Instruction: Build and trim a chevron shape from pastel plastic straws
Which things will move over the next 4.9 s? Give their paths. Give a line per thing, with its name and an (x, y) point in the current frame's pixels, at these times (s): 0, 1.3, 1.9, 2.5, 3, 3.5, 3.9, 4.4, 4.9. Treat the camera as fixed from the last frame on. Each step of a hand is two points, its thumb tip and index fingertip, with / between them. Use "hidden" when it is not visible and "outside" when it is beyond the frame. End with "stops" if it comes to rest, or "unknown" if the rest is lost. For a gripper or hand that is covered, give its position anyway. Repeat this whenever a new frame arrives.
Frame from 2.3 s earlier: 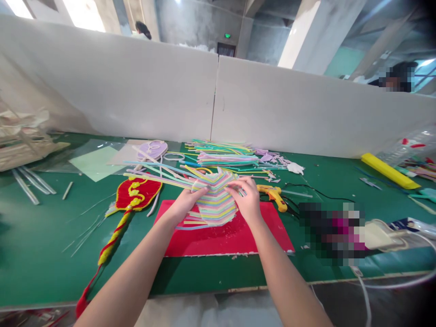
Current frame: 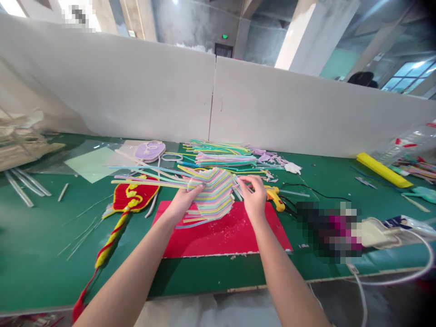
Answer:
right hand: (241, 182)/(241, 180) (233, 184)/(234, 185) (245, 180)/(241, 184) (256, 177)/(248, 186) (222, 190)/(224, 189) (223, 188)/(224, 189) (224, 188)/(224, 189) (223, 186)/(226, 189) (258, 177)/(254, 178)

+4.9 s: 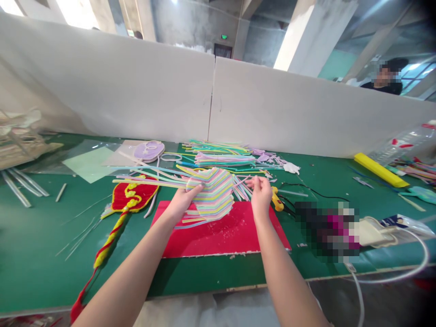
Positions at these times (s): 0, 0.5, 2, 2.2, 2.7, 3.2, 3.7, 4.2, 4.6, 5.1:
pastel striped chevron straw panel: (213, 193) (215, 203) (215, 198) (215, 196) (214, 198) (215, 199) (215, 201) (215, 202) (216, 201) (213, 192)
left hand: (204, 185)/(205, 183) (214, 194)/(216, 188) (208, 188)/(209, 188) (209, 186)/(209, 184) (212, 189)/(213, 187) (213, 191)/(214, 186) (213, 192)/(214, 187) (214, 193)/(215, 188) (213, 193)/(215, 188) (206, 185)/(207, 183)
right hand: (256, 177)/(253, 178) (224, 187)/(223, 184) (254, 175)/(247, 182) (237, 181)/(237, 182) (219, 190)/(220, 190) (222, 188)/(223, 190) (223, 188)/(224, 188) (223, 188)/(224, 189) (231, 184)/(231, 187) (249, 179)/(250, 180)

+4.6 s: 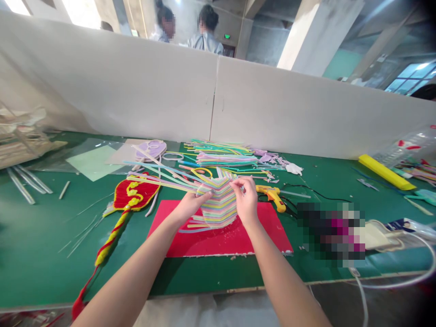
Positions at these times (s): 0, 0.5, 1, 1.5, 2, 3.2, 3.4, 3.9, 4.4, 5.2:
pastel striped chevron straw panel: (218, 201) (215, 192) (213, 192) (215, 191) (214, 191) (216, 197) stops
left hand: (215, 193)/(216, 188) (208, 184)/(208, 182) (208, 183)/(207, 180) (207, 183)/(207, 179) (207, 183)/(207, 179) (212, 189)/(213, 183) (214, 190)/(214, 185) (216, 191)/(216, 186) (213, 188)/(212, 184) (211, 188)/(211, 183)
right hand: (233, 184)/(233, 187) (251, 179)/(252, 181) (221, 190)/(224, 190) (247, 178)/(248, 180) (250, 178)/(252, 178) (222, 190)/(221, 189) (222, 191)/(222, 190) (223, 188)/(225, 191) stops

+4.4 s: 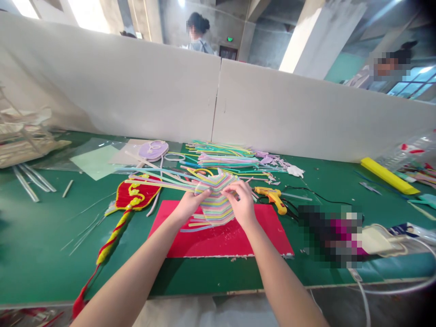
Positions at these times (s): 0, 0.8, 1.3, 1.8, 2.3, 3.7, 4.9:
pastel striped chevron straw panel: (217, 198) (217, 197) (213, 192) (214, 192) (214, 188) (218, 213) (223, 190)
left hand: (214, 189)/(214, 185) (213, 189)/(213, 184) (211, 185)/(211, 184) (210, 185)/(209, 181) (201, 181)/(204, 183) (210, 188)/(221, 194) (207, 184)/(208, 185)
right hand: (224, 191)/(226, 192) (225, 190)/(227, 193) (218, 196)/(218, 197) (228, 189)/(231, 193) (256, 180)/(258, 178) (212, 198)/(213, 201) unknown

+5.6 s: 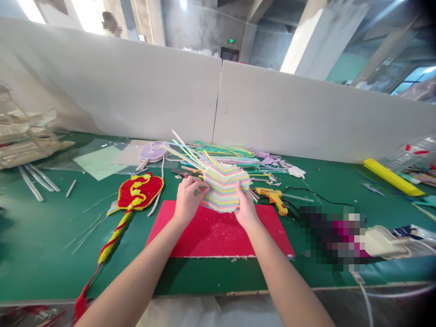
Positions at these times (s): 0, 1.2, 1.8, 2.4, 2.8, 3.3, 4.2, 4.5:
pastel striped chevron straw panel: (225, 188) (221, 189) (220, 189) (219, 189) (226, 185) (223, 187) (222, 181) (220, 181)
left hand: (208, 189)/(209, 189) (211, 192)/(212, 190) (212, 192)/(212, 190) (205, 187)/(205, 188) (209, 189)/(210, 190) (218, 199)/(218, 199) (223, 199)/(223, 199) (224, 200)/(224, 199)
right hand: (238, 182)/(232, 177) (234, 184)/(229, 178) (236, 183)/(223, 182) (236, 184)/(225, 181) (243, 180)/(231, 178) (239, 181)/(226, 179) (237, 182)/(221, 179) (234, 183)/(218, 182)

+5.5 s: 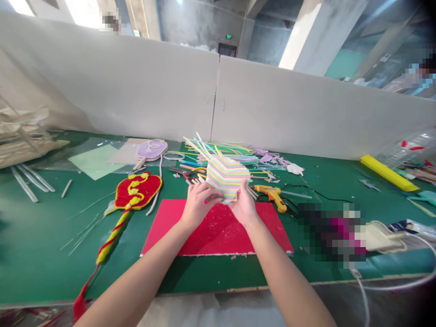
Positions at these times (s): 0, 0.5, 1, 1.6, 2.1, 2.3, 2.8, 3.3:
left hand: (220, 198)/(221, 197) (218, 195)/(218, 197) (217, 194)/(216, 196) (208, 187)/(208, 187) (205, 187)/(206, 189) (198, 181)/(198, 184) (187, 175)/(182, 176) (181, 177)/(185, 179)

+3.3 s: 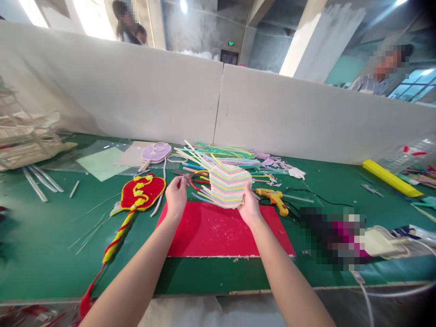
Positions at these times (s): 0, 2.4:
pastel striped chevron straw panel: (228, 186) (218, 193)
right hand: (246, 181)/(235, 179) (234, 187)/(229, 182)

